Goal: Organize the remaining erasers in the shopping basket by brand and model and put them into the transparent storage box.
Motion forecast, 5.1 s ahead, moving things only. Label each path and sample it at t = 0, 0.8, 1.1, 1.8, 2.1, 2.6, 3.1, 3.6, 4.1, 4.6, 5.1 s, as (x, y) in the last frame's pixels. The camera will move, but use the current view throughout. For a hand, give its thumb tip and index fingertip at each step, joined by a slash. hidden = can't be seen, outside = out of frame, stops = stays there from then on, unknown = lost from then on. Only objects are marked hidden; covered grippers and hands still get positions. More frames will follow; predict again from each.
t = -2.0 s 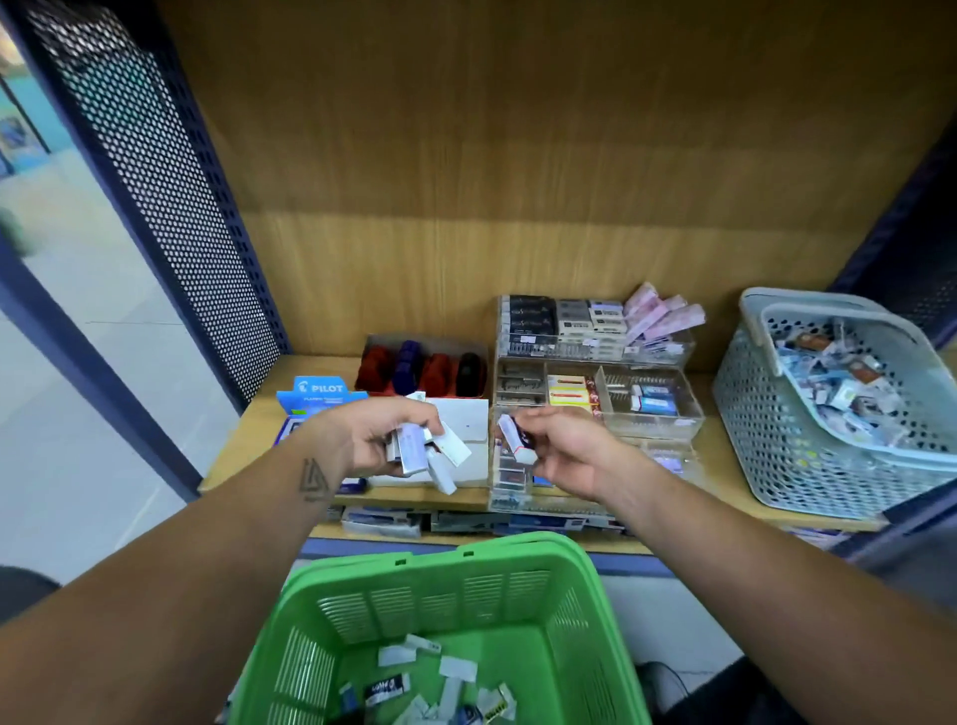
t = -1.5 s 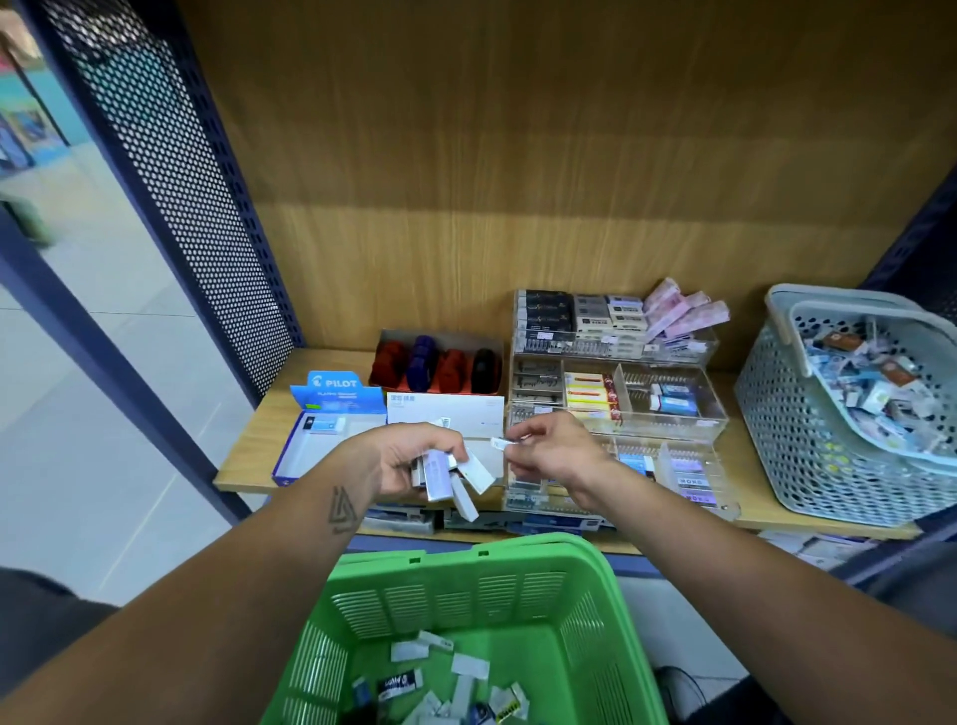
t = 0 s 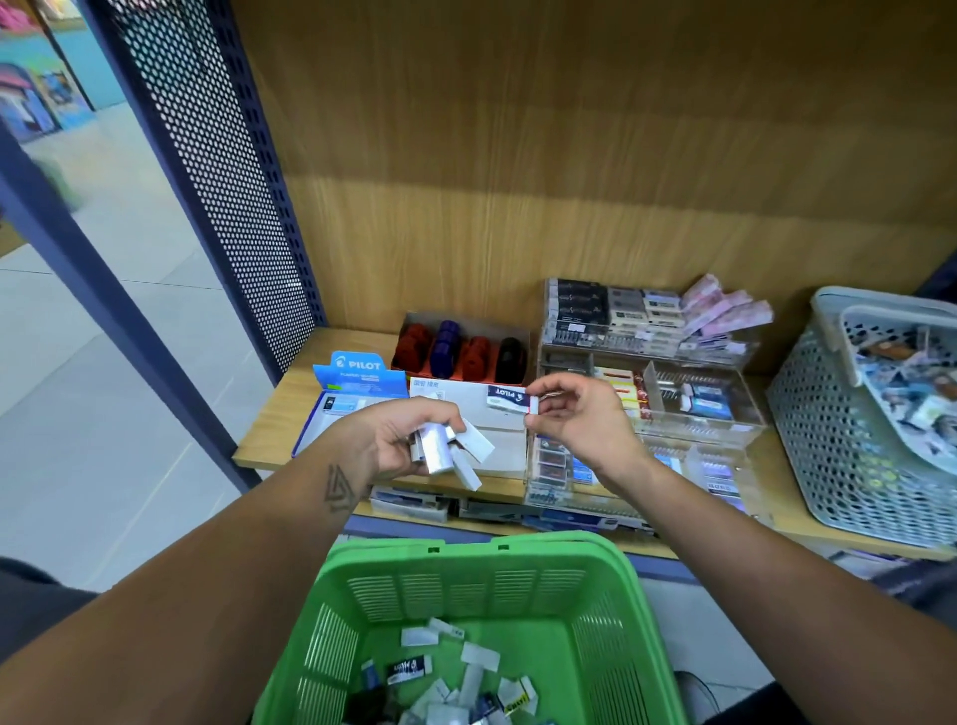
handful of assorted erasers: (450, 450) (289, 458) (298, 460) (306, 461) (297, 467) (295, 479) (293, 471) (404, 418) (570, 430) (574, 463) (580, 460)
navy and white Pilot eraser: (511, 399) (316, 412) (316, 414) (322, 432) (324, 418) (328, 400) stops
blue eraser with black end: hidden (331, 399) (331, 399) (333, 413) (318, 423) (329, 414) (327, 406) (456, 388) (667, 404) (690, 487) (662, 495)
purple MONO eraser: (435, 448) (281, 459) (294, 463) (302, 458) (291, 464) (290, 476) (284, 471) (389, 420) (555, 434) (560, 465) (567, 464)
left hand: (453, 436)/(452, 427) (295, 444)/(289, 440) (304, 448)/(307, 440) (315, 451)/(309, 446) (306, 458)/(297, 452) (308, 466)/(299, 458) (305, 459)/(303, 450) (425, 411)/(434, 397) (579, 424)/(586, 415) (584, 455)/(593, 445) (589, 453)/(592, 444)
right hand: (523, 428)/(524, 401) (358, 415)/(352, 403) (364, 422)/(355, 408) (353, 412)/(347, 399) (335, 420)/(332, 414) (353, 410)/(345, 402) (349, 403)/(344, 395) (475, 412)/(466, 380) (673, 421)/(673, 398) (705, 475)/(676, 472) (671, 481)/(668, 476)

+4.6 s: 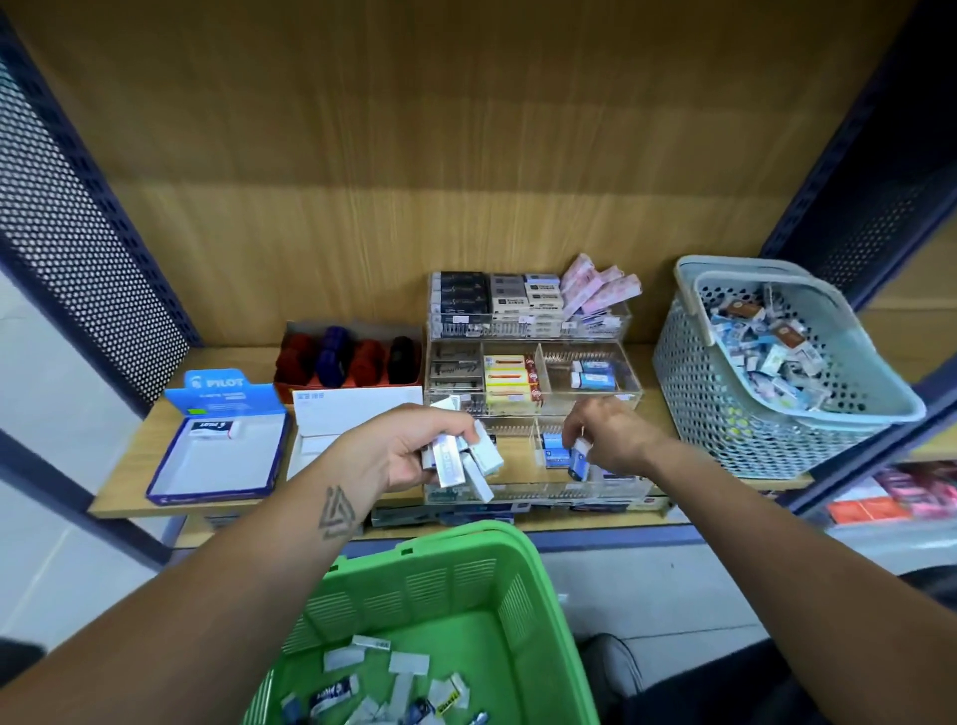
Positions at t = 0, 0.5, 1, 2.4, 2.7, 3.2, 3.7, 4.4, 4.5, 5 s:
handful of assorted erasers: (461, 456) (467, 452) (437, 429) (272, 505) (247, 485) (260, 488) (269, 487) (280, 457) (302, 462) (362, 444)
blue eraser with black end: (579, 460) (557, 472) hidden (564, 474) stops
white eraser: hidden hidden (464, 434) (326, 453) (317, 444) stops
white eraser: hidden hidden hidden (293, 504) (287, 465) (330, 466) (313, 473) hidden hidden hidden
purple MONO eraser: (447, 460) (454, 458) (432, 434) (264, 515) (257, 485) (267, 493) (277, 490) (293, 454) (319, 451) (413, 407)
left hand: (470, 446)/(477, 436) (475, 444)/(477, 434) (444, 416)/(437, 410) (283, 492)/(278, 483) (277, 463)/(274, 454) (279, 470)/(270, 458) (290, 466)/(282, 456) (319, 407)/(316, 422) (331, 402)/(328, 423) (384, 408)/(385, 423)
right hand: (592, 447)/(565, 448) (563, 457)/(561, 453) (467, 451)/(461, 443) (333, 457)/(340, 456) (301, 455)/(303, 441) (341, 468)/(344, 452) (341, 466)/(329, 466) (295, 489)/(304, 451) (315, 482)/(320, 453) (430, 431)/(422, 403)

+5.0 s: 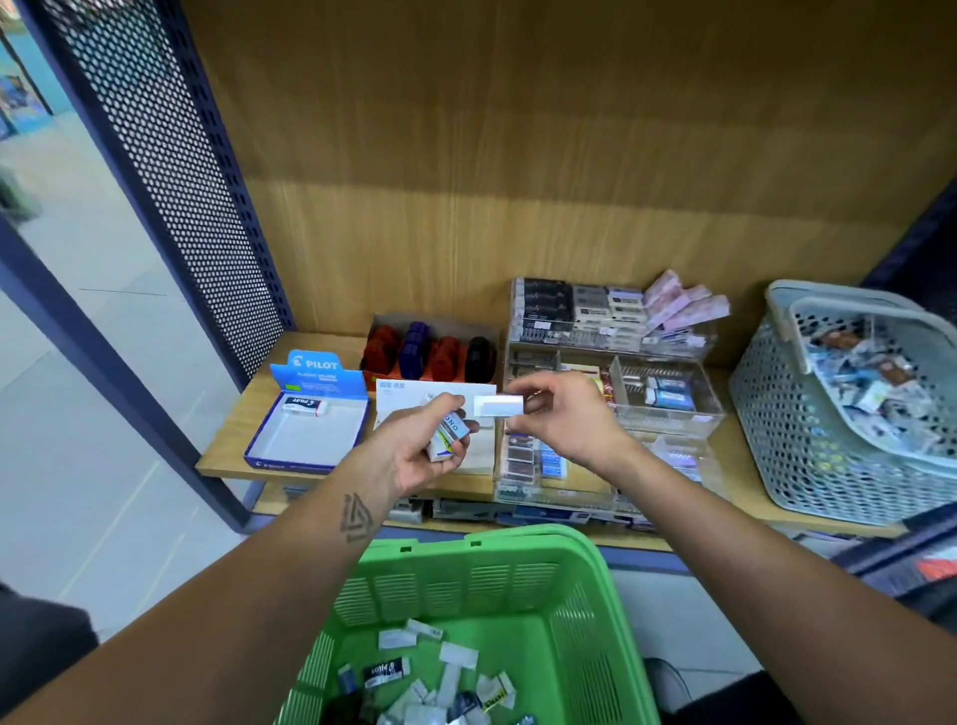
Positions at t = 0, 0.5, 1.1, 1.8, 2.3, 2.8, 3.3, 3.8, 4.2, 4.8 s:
handful of assorted erasers: (447, 435) (554, 453) (562, 452) (534, 438) (539, 442) (550, 437) (527, 433) (555, 451) (561, 462) (551, 479)
purple MONO eraser: (498, 405) (703, 452) hidden hidden hidden hidden hidden (681, 467) stops
light blue MONO eraser: (455, 426) (566, 456) (582, 449) (574, 415) (583, 433) (597, 425) (576, 418) (678, 436) (685, 466) hidden
yellow MONO eraser: (440, 444) (541, 467) (548, 465) (536, 455) (537, 458) (549, 450) (528, 444) (552, 467) (557, 480) (546, 486)
left hand: (472, 403)/(470, 417) (595, 429)/(577, 438) (585, 435)/(584, 443) (560, 419)/(556, 423) (574, 428)/(569, 431) (580, 429)/(574, 421) (552, 430)/(552, 415) (593, 444)/(579, 439) (598, 456)/(582, 454) (584, 474)/(581, 458)
right hand: (513, 430)/(507, 403) (726, 458)/(716, 452) (707, 467)/(695, 465) (587, 432)/(583, 414) (597, 446)/(585, 430) (595, 447)/(597, 417) (583, 442)/(582, 413) (687, 453)/(684, 434) (713, 469)/(701, 465) (588, 441)/(580, 425)

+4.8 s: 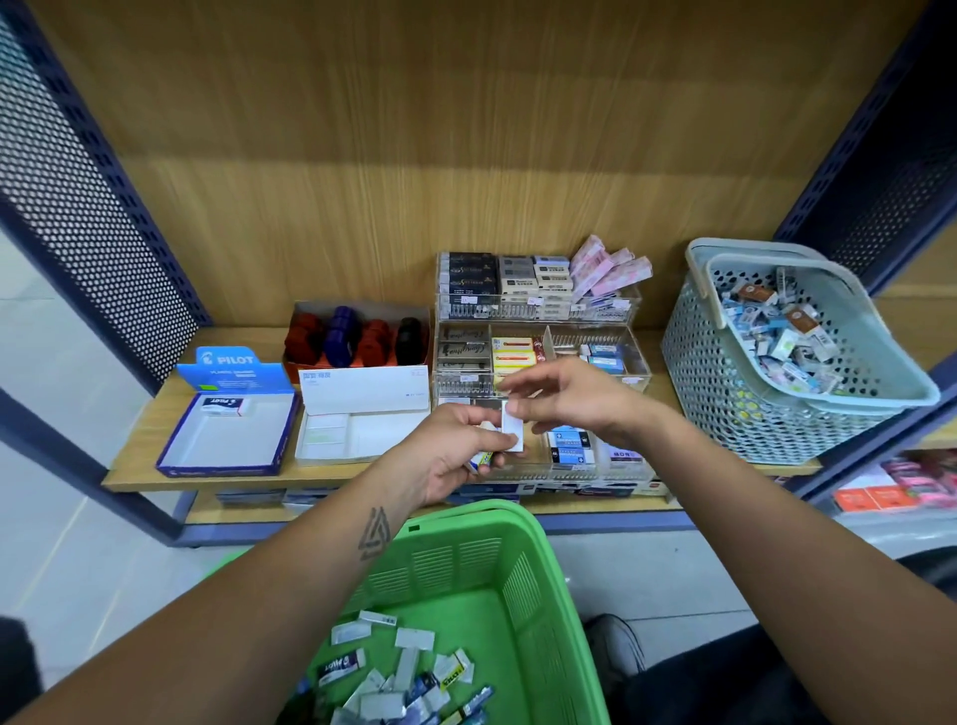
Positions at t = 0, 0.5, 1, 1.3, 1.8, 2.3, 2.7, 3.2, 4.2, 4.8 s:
handful of assorted erasers: (481, 454) (443, 429) (329, 431) (255, 432) (313, 433) (318, 436) (318, 434) hidden hidden hidden
white eraser: (511, 425) (481, 420) (372, 432) (347, 445) (362, 414) (355, 412) hidden hidden hidden hidden
yellow MONO eraser: (477, 462) (389, 450) (310, 439) (257, 431) (316, 434) (321, 437) (321, 430) (387, 399) (572, 332) (565, 348)
left hand: (514, 446)/(511, 430) (471, 437)/(470, 419) (293, 405)/(296, 395) (261, 417)/(263, 413) (314, 427)/(311, 421) (323, 424)/(321, 420) (320, 430)/(316, 424) (383, 405)/(379, 405) (497, 359)/(498, 356) (507, 360)/(516, 362)
right hand: (514, 412)/(506, 398) (493, 434)/(498, 419) (383, 433)/(381, 422) (349, 452)/(349, 439) (396, 418)/(386, 419) (377, 403)/(380, 404) (346, 434)/(321, 408) (383, 423)/(388, 393) (582, 343)/(580, 329) (580, 353)/(578, 342)

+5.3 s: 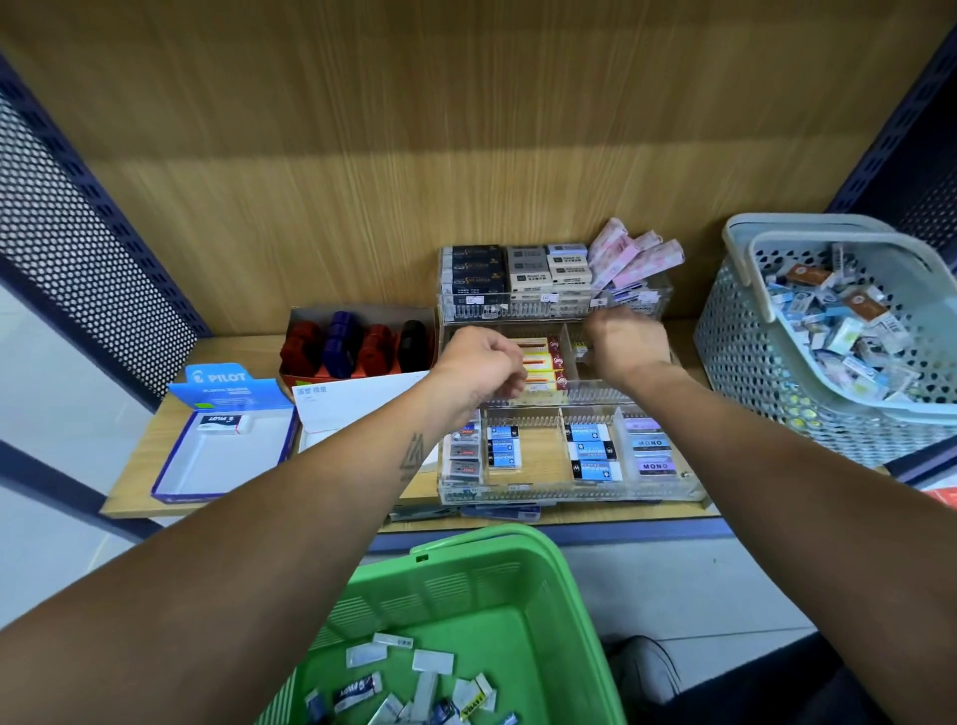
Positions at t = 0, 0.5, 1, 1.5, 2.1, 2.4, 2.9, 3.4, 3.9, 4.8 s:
white eraser: hidden (439, 387) (435, 412) (407, 442) (380, 428) (377, 425) (375, 434) (376, 431) (361, 447) (374, 449)
left hand: (515, 373)/(524, 364) (412, 342)/(467, 363) (431, 423)/(425, 402) (339, 471)/(343, 453) (329, 483)/(336, 469) (324, 489)/(338, 467) (326, 488)/(339, 466) (328, 488)/(339, 468) (315, 492)/(329, 476) outside/(370, 685)
right hand: (598, 351)/(599, 334) (446, 414)/(422, 387) (440, 437)/(438, 406) (416, 433)/(404, 422) (399, 427)/(391, 429) (399, 423)/(390, 423) (383, 435)/(378, 423) (360, 433)/(382, 425) (367, 448)/(359, 449) outside/(464, 648)

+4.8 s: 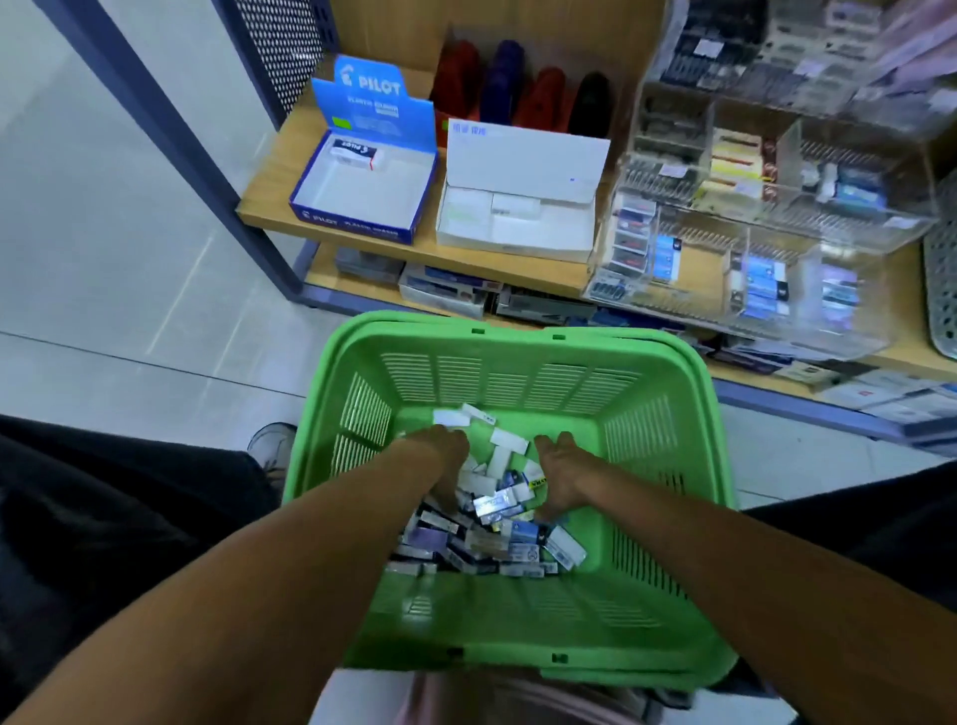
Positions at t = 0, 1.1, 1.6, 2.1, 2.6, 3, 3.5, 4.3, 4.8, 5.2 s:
handful of white and blue erasers: (501, 486) (500, 468) (502, 455) (499, 448) (515, 428) (528, 419) (602, 264) (682, 169) (710, 151) (701, 169)
yellow MONO eraser: hidden hidden hidden hidden (542, 442) (570, 437) (651, 290) (759, 165) (816, 189) (804, 191)
left hand: (455, 513)/(454, 445) (488, 492)/(489, 462) (507, 501)/(494, 460) (505, 469)/(502, 446) (515, 428)/(514, 416) (527, 432)/(535, 420) (628, 268)/(631, 249) (694, 159)/(686, 155) (724, 142)/(717, 134) (716, 158)/(703, 153)
right hand: (536, 523)/(542, 443) (508, 501)/(514, 480) (506, 491)/(500, 457) (499, 455)/(495, 438) (526, 426)/(520, 421) (556, 425)/(536, 412) (637, 273)/(622, 267) (753, 182)/(761, 153) (850, 179)/(832, 164) (822, 197)/(815, 170)

